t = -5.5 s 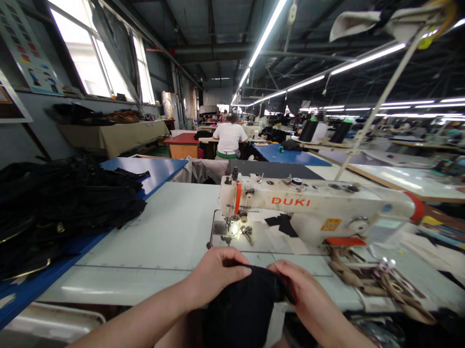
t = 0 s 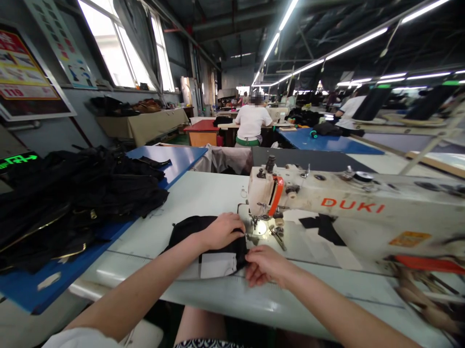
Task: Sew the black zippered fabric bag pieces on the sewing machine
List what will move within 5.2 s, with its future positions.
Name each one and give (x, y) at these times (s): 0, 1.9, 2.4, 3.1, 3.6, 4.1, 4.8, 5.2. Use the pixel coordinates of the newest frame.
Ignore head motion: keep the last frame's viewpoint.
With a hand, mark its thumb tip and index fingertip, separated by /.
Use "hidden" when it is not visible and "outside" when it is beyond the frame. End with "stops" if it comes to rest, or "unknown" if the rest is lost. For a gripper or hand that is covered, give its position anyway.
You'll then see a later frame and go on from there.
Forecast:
black fabric bag piece with white label: (207, 244) (228, 226) (227, 226) (223, 222) stops
left hand: (244, 235)/(244, 235) (258, 217)/(263, 211) (259, 215)/(263, 208) (257, 243)/(263, 235) (253, 251)/(258, 238) (234, 233)/(237, 236) (260, 252)/(263, 245) (260, 241)/(263, 240)
right hand: (243, 260)/(244, 264) (262, 244)/(257, 244) (262, 245)/(257, 244) (263, 245)/(253, 240) (265, 247)/(258, 247) (264, 246)/(257, 246) stops

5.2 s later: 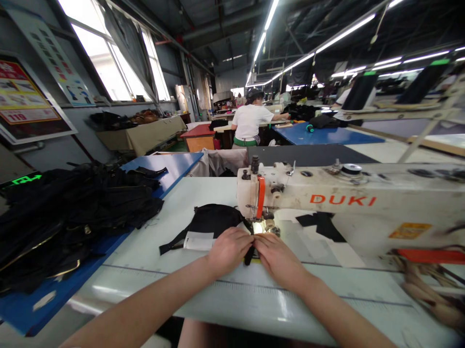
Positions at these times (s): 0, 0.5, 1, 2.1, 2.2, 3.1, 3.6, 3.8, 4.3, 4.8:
left hand: (252, 244)/(256, 243) (239, 245)/(244, 232) (232, 237)/(237, 238) (252, 241)/(252, 241) (251, 241)/(252, 242) (250, 242)/(254, 238) (248, 243)/(255, 238) (246, 243)/(255, 240) (244, 241)/(253, 237) (243, 241)/(254, 236)
right hand: (259, 252)/(249, 247) (260, 252)/(251, 249) (261, 252)/(249, 247) (260, 253)/(254, 254) (260, 253)/(253, 254) (261, 254)/(255, 254) (265, 244)/(253, 241) (260, 240)/(252, 239) stops

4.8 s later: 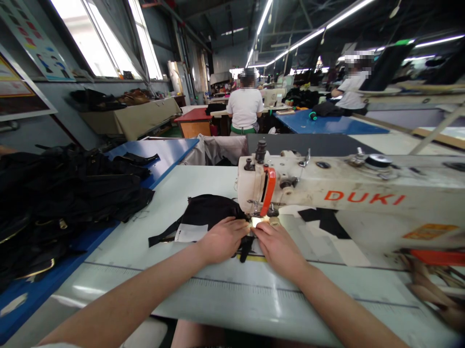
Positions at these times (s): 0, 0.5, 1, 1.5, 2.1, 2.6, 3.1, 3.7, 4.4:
black fabric bag piece with white label: (209, 220) (208, 221) (207, 221) (208, 221) (209, 220) (208, 220) (208, 220) (209, 212) (190, 260)
left hand: (241, 237)/(253, 231) (243, 232)/(254, 230) (243, 228)/(253, 227) (243, 228)/(252, 227) (247, 238)/(253, 236) (245, 241)/(251, 238) (243, 241)/(251, 237) (243, 227)/(251, 226) (215, 295)/(231, 284)
right hand: (259, 237)/(251, 233) (262, 241)/(253, 238) (261, 242)/(252, 239) (261, 242)/(251, 239) (261, 244)/(254, 245) (263, 244)/(254, 243) (260, 243)/(252, 240) (263, 236)/(254, 233) (249, 273)/(235, 269)

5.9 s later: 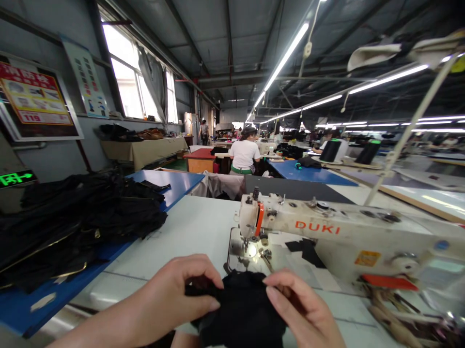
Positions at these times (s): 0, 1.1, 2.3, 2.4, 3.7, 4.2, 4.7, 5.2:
black fabric bag piece with white label: (241, 309) (245, 329) (245, 337) (244, 340) (202, 266) (201, 265) (205, 265) (214, 255)
left hand: (213, 299)/(222, 292) (238, 298)/(243, 291) (243, 301)/(242, 298) (242, 302)/(241, 301) (237, 253)/(237, 254) (237, 253)/(237, 254) (237, 250)/(237, 246) (242, 240)/(244, 236)
right hand: (271, 287)/(265, 286) (260, 303)/(261, 314) (250, 305)/(253, 327) (250, 306)/(258, 330) (236, 276)/(235, 275) (238, 267)/(235, 270) (242, 272)/(239, 272) (250, 262)/(249, 265)

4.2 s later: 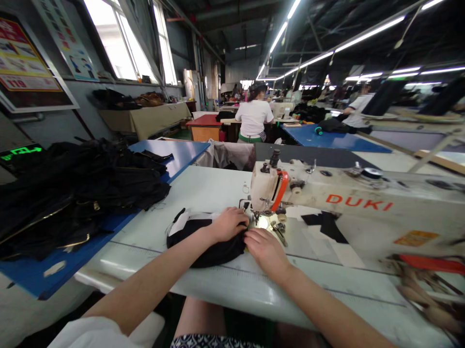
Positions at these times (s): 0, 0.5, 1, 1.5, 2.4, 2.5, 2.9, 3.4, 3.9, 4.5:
black fabric bag piece with white label: (206, 239) (211, 239) (221, 228) stops
left hand: (246, 227)/(246, 228) (246, 224)/(246, 220) (252, 213)/(254, 209) (252, 217)/(254, 212) (233, 207)/(232, 210) (237, 208)/(238, 211) (247, 212)/(246, 214) (250, 227)/(255, 227) (251, 225)/(249, 226) (253, 228)/(250, 231)
right hand: (247, 242)/(244, 245) (251, 247)/(248, 246) (260, 236)/(259, 239) (260, 239)/(259, 242) (261, 241)/(257, 241) (261, 240)/(257, 241) (260, 240)/(258, 242) (261, 242)/(258, 245) (262, 248)/(255, 244) (262, 249)/(254, 244)

